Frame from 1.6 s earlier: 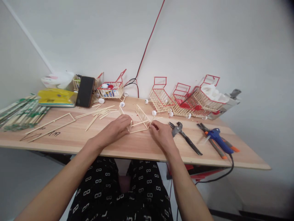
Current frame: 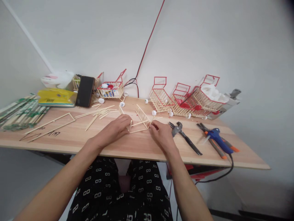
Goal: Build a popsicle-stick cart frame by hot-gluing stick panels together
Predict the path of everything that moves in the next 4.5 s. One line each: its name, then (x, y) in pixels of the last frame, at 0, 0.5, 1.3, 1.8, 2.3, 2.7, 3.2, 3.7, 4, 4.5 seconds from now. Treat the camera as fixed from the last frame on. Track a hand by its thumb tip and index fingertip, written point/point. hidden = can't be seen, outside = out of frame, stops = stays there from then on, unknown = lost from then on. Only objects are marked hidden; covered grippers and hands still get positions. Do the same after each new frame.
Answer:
unpainted wooden stick cart frame: (137, 121) (137, 121) (137, 121) (137, 121) (137, 121) (137, 120) (139, 119) (146, 125) (146, 123) (141, 96)
left hand: (130, 130)/(134, 128) (130, 130)/(134, 129) (130, 130)/(134, 129) (130, 130)/(134, 129) (130, 130)/(134, 129) (129, 130)/(134, 128) (130, 129)/(135, 127) (136, 135)/(141, 134) (138, 133)/(142, 129) (134, 106)/(136, 101)
right hand: (151, 126)/(151, 130) (151, 125)/(151, 130) (151, 126)/(151, 130) (151, 126)/(151, 130) (151, 126)/(151, 130) (151, 125)/(151, 129) (154, 126)/(153, 130) (160, 133)/(158, 137) (160, 130)/(158, 134) (154, 103)/(153, 108)

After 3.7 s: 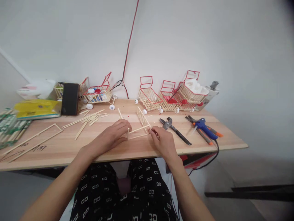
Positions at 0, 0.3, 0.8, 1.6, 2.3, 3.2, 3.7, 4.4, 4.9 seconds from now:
unpainted wooden stick cart frame: (136, 125) (137, 123) (129, 98) (125, 101) stops
left hand: (127, 137)/(132, 135) (129, 134)/(132, 130) (122, 108)/(124, 103) (120, 111)/(122, 106) stops
right hand: (151, 131)/(150, 135) (151, 128)/(149, 132) (142, 103)/(142, 108) (138, 107)/(138, 111) (137, 108)/(138, 112) stops

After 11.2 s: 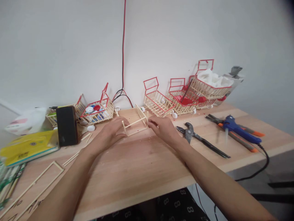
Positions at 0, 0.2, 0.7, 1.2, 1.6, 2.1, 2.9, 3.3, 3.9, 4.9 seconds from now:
left hand: (128, 134)/(130, 126) (129, 134)/(130, 126) (129, 134)/(130, 126) (129, 134)/(130, 126) (129, 135)/(130, 126) (130, 135)/(131, 128) (129, 134)/(131, 127) (128, 133)/(130, 127) (127, 135)/(130, 127) (123, 122)/(127, 119)
right hand: (149, 123)/(151, 128) (149, 123)/(151, 128) (149, 123)/(151, 128) (149, 123)/(150, 127) (149, 123)/(150, 127) (149, 123)/(151, 127) (150, 122)/(152, 127) (149, 122)/(151, 127) (147, 126)/(148, 130) (149, 131)/(149, 134)

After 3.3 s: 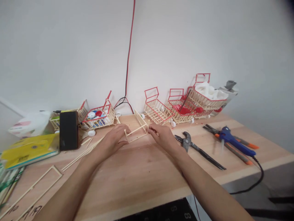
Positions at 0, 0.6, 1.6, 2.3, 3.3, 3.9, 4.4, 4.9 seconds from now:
unpainted wooden stick cart frame: (134, 126) (132, 129) (133, 132) stops
blue hot glue gun: (229, 138) (229, 138) (229, 138) hidden (249, 129) (179, 135) (167, 133) (160, 132)
left hand: (129, 140)/(131, 134) (127, 141)/(131, 134) (125, 130)/(129, 127) (139, 138)/(142, 135) (134, 138)/(137, 141) (139, 140)/(140, 138) (140, 141)/(140, 140) (139, 140)/(139, 142)
right hand: (149, 130)/(151, 135) (147, 134)/(148, 137) (149, 138)/(149, 142) (204, 127)/(203, 130) (240, 134)/(244, 133) (176, 144)/(173, 143) (163, 142)/(157, 140) (157, 142)/(152, 137)

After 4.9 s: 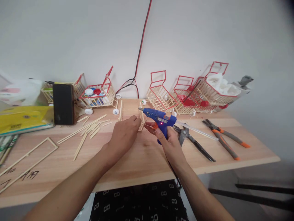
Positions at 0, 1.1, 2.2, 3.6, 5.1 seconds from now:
blue hot glue gun: (161, 120) (171, 135) (168, 137) stops
right hand: (156, 129)/(151, 123) (168, 144)/(162, 145) (164, 145)/(162, 147) (163, 144)/(166, 153) (163, 146)/(164, 152)

